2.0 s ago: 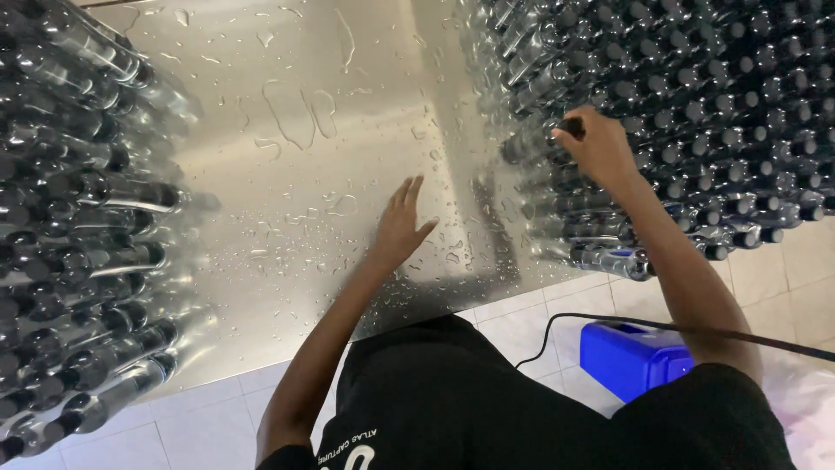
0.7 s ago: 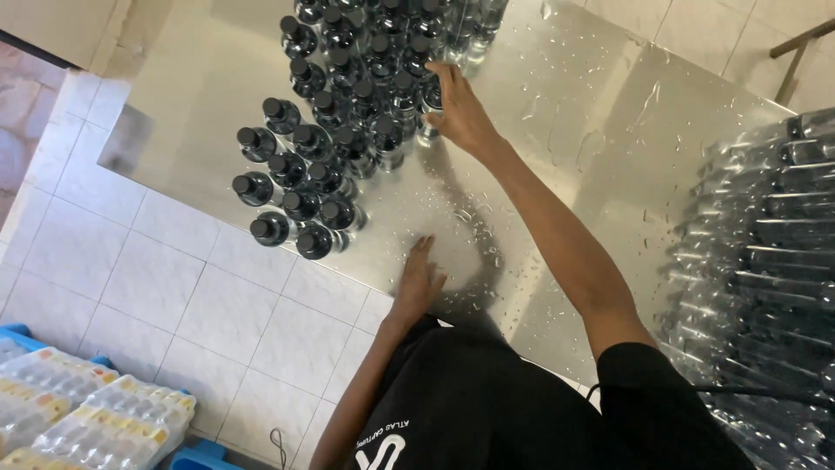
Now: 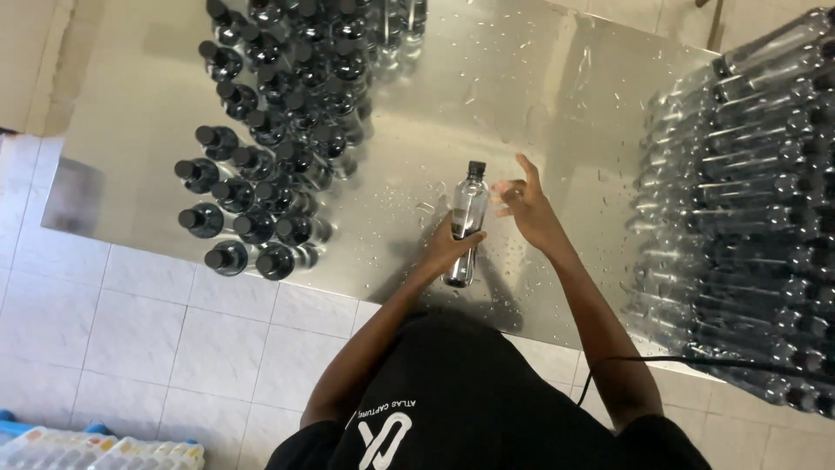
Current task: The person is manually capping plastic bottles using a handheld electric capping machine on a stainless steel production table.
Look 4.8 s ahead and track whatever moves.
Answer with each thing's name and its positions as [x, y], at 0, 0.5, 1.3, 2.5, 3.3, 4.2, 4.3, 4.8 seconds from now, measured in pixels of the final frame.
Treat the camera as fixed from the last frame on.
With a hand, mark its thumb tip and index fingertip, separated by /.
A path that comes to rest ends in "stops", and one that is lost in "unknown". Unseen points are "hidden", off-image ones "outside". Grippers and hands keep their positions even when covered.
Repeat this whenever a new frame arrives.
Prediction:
clear plastic bottle with black cap: [466, 225] [482, 239] [500, 262] [513, 270] [560, 325] [648, 272] [674, 270] [735, 246]
left hand: [489, 237]/[472, 216] [500, 244]/[494, 241] [511, 288]/[509, 272] [514, 295]/[516, 260] [571, 356]/[562, 349] [626, 282]/[658, 260] [642, 290]/[673, 247] [553, 278]/[547, 236]
right hand: [497, 184]/[521, 156] [571, 259]/[588, 246] [564, 236]/[553, 210] [568, 262]/[571, 245] [612, 341]/[613, 320] [707, 282]/[704, 281] [723, 273]/[725, 272] [758, 245]/[776, 242]

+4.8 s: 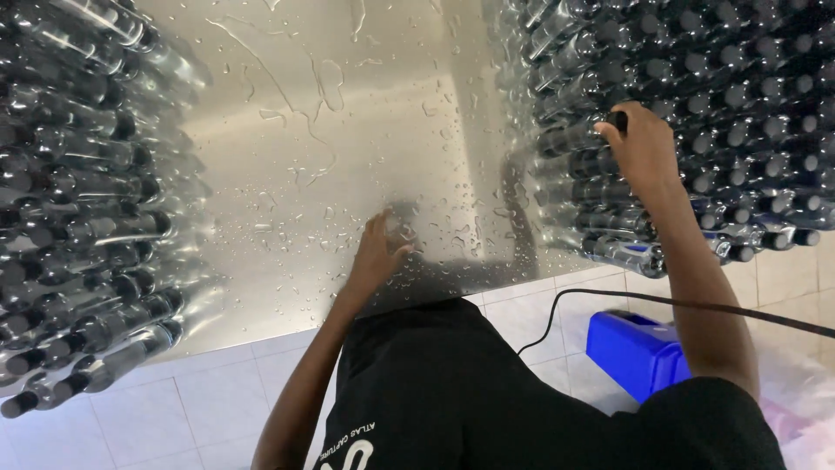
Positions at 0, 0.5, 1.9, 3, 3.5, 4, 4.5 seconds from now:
clear plastic bottle with black cap: hidden hidden [226, 198] [382, 228] [386, 257] [356, 295] [344, 340]
left hand: [411, 248]/[391, 206] [370, 269]/[352, 236] [265, 243]/[216, 180] [401, 238]/[392, 219] [398, 284]/[393, 241] [362, 326]/[370, 275] [335, 378]/[346, 371]
right hand: [595, 125]/[615, 113] [553, 121]/[575, 90] [209, 169]/[208, 145] [427, 193]/[423, 172] [413, 216]/[444, 224] [406, 267]/[412, 248] [410, 313]/[416, 283]

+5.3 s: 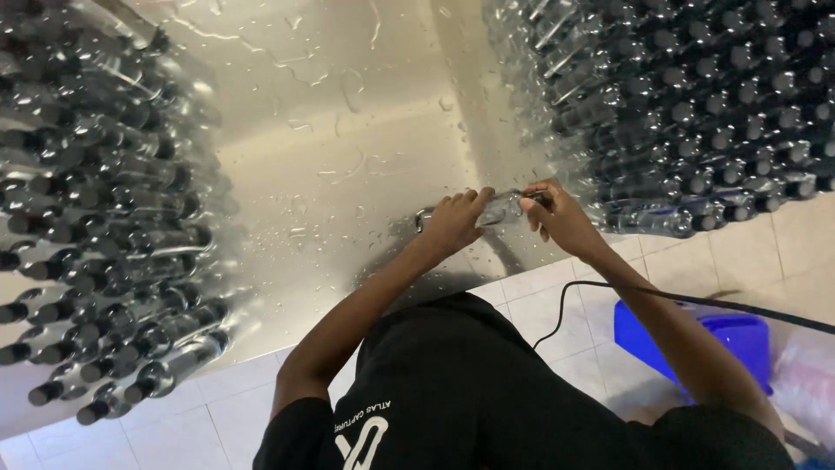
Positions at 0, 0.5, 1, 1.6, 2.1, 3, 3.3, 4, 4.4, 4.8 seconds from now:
clear plastic bottle with black cap: [481, 210] [596, 149] hidden hidden hidden hidden hidden hidden hidden hidden
clear plastic bottle with black cap: hidden hidden hidden hidden hidden [374, 230] [384, 231] [395, 252] [394, 256] [387, 285]
left hand: [479, 231]/[493, 192] [458, 228]/[452, 186] [407, 260]/[398, 222] [324, 313]/[311, 298] [301, 314]/[294, 296] [391, 229]/[387, 221] [400, 229]/[397, 221] [415, 269]/[413, 236] [413, 277]/[399, 243] [403, 310]/[406, 280]
right hand: [521, 199]/[526, 195] [610, 137]/[627, 133] [606, 138]/[644, 116] [156, 50]/[140, 29] unknown

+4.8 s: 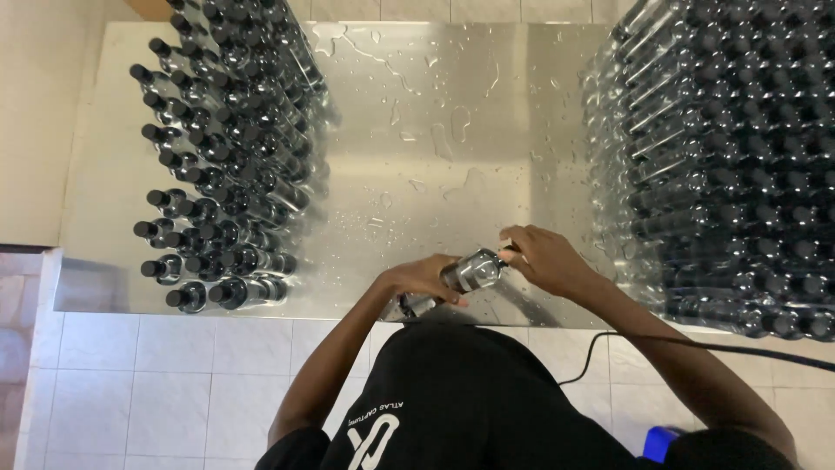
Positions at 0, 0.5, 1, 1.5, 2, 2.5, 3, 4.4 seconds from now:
clear plastic bottle with black cap: [457, 279] [459, 297] [480, 257] [585, 272] [674, 263] [686, 272] hidden hidden
left hand: [468, 302]/[474, 281] [461, 334]/[483, 309] [480, 258]/[490, 248] [568, 295]/[588, 255] [508, 302]/[505, 268] [460, 304]/[457, 294] [384, 305]/[369, 276] [454, 254]/[448, 246]
right hand: [502, 252]/[504, 239] [513, 280]/[517, 263] [505, 276]/[529, 286] [630, 273]/[629, 281] [687, 253]/[708, 262] [707, 243]/[735, 247] [435, 211]/[447, 187] [517, 228]/[527, 230]

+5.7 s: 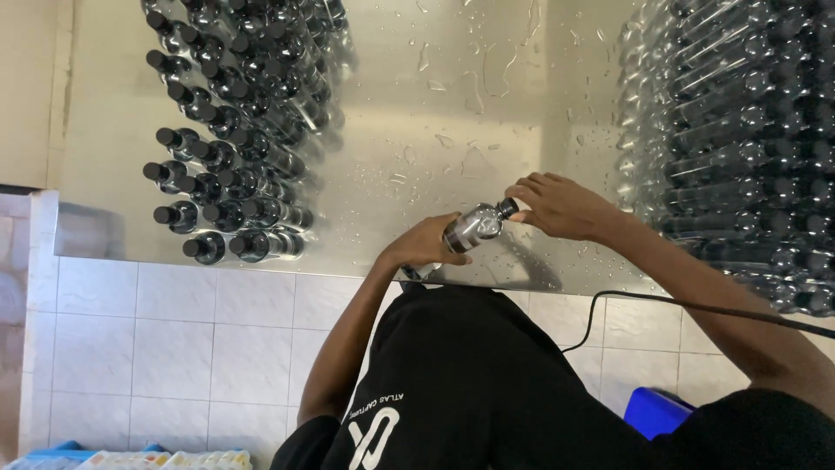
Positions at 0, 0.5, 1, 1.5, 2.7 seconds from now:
clear plastic bottle with black cap: [463, 235] [462, 251] [477, 263] [535, 222] hidden
left hand: [476, 262]/[468, 232] [475, 272]/[472, 250] [489, 279]/[486, 257] [537, 223]/[558, 215] [106, 375]/[145, 272]
right hand: [511, 216]/[510, 192] [505, 228]/[512, 231] [527, 243]/[533, 250] [590, 227]/[574, 239] [761, 256]/[768, 265]

